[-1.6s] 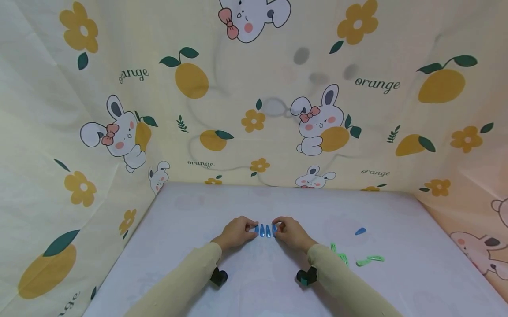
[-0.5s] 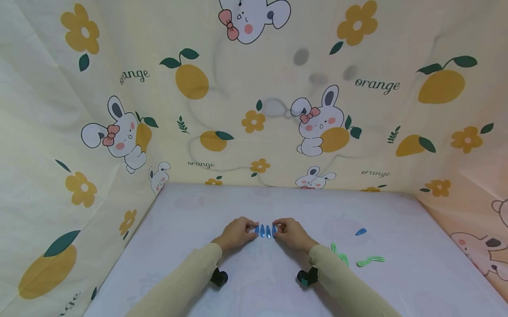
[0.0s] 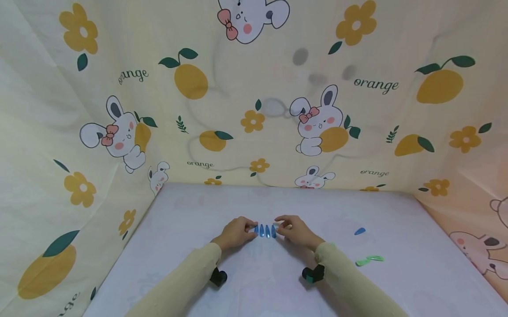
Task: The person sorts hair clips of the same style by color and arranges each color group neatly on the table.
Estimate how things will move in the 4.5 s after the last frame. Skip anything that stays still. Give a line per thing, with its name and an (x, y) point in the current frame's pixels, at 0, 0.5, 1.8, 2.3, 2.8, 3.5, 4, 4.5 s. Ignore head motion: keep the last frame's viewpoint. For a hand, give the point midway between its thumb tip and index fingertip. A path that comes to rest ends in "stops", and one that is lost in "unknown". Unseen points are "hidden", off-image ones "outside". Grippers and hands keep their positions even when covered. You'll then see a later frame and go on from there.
right hand: (280, 225) (291, 221) (336, 221) (355, 225) (365, 230) (363, 227) stops

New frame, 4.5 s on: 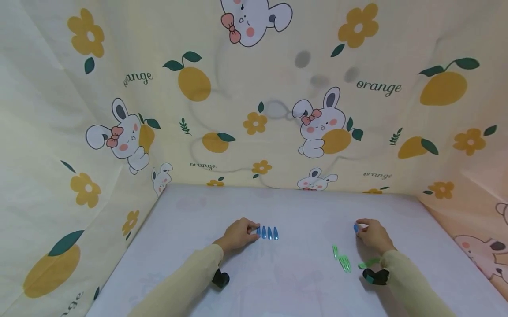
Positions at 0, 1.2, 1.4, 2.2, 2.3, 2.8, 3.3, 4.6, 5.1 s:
blue hair clip: (356, 228) (335, 225) (329, 225) (298, 226) (296, 226) (284, 227) (281, 230) stops
right hand: (362, 227) (340, 226) (333, 225) (302, 225) (299, 226) (289, 228) (286, 230) stops

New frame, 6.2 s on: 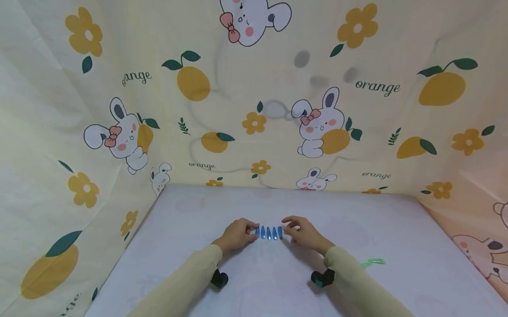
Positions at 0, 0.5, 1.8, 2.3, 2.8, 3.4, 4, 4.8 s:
left hand: (263, 231) (263, 231) (267, 222) (284, 225) (306, 235) (329, 245) (341, 250) (341, 253)
right hand: (287, 226) (294, 224) (335, 219) (347, 231) (347, 253) (346, 260) stops

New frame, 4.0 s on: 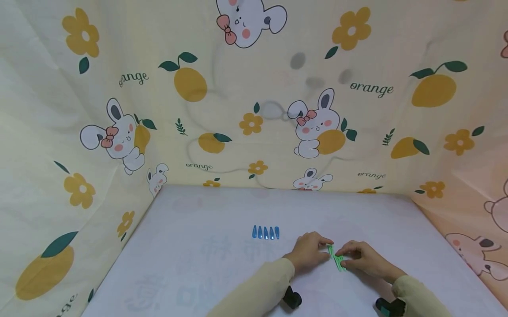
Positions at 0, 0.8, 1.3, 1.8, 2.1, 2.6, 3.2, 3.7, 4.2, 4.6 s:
green hair clip: (330, 251) (329, 251) (331, 252) (333, 252) (333, 253) (333, 252) (329, 244) (321, 238) (311, 235) (297, 232)
left hand: (337, 249) (337, 252) (338, 253) (339, 250) (340, 251) (339, 252) (337, 242) (327, 238) (317, 237) (303, 234)

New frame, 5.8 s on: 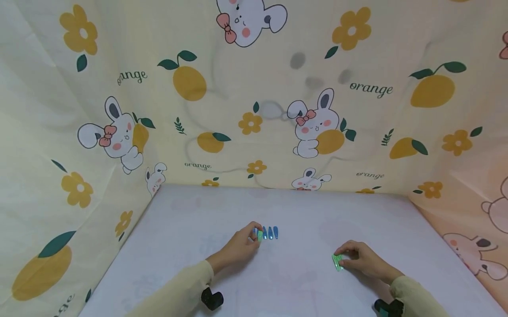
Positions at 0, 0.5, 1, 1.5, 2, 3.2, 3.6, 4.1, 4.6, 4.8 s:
green hair clip: (260, 236) (254, 242) stops
green hair clip: (341, 261) (341, 261) (341, 261) (341, 261) (341, 261) (340, 259) (339, 257) (332, 246) (310, 242) (300, 241)
left hand: (266, 236) (259, 242) (258, 244) stops
right hand: (340, 258) (340, 258) (340, 258) (340, 258) (341, 258) (342, 260) (343, 258) (335, 243) (314, 239) (304, 240)

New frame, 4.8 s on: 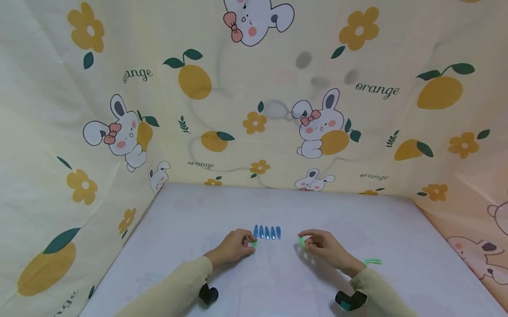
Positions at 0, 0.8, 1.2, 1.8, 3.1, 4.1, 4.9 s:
green hair clip: (302, 242) (273, 242) (266, 243) (261, 245) stops
right hand: (306, 241) (277, 241) (270, 241) (265, 244) (265, 246) (267, 244) (285, 242)

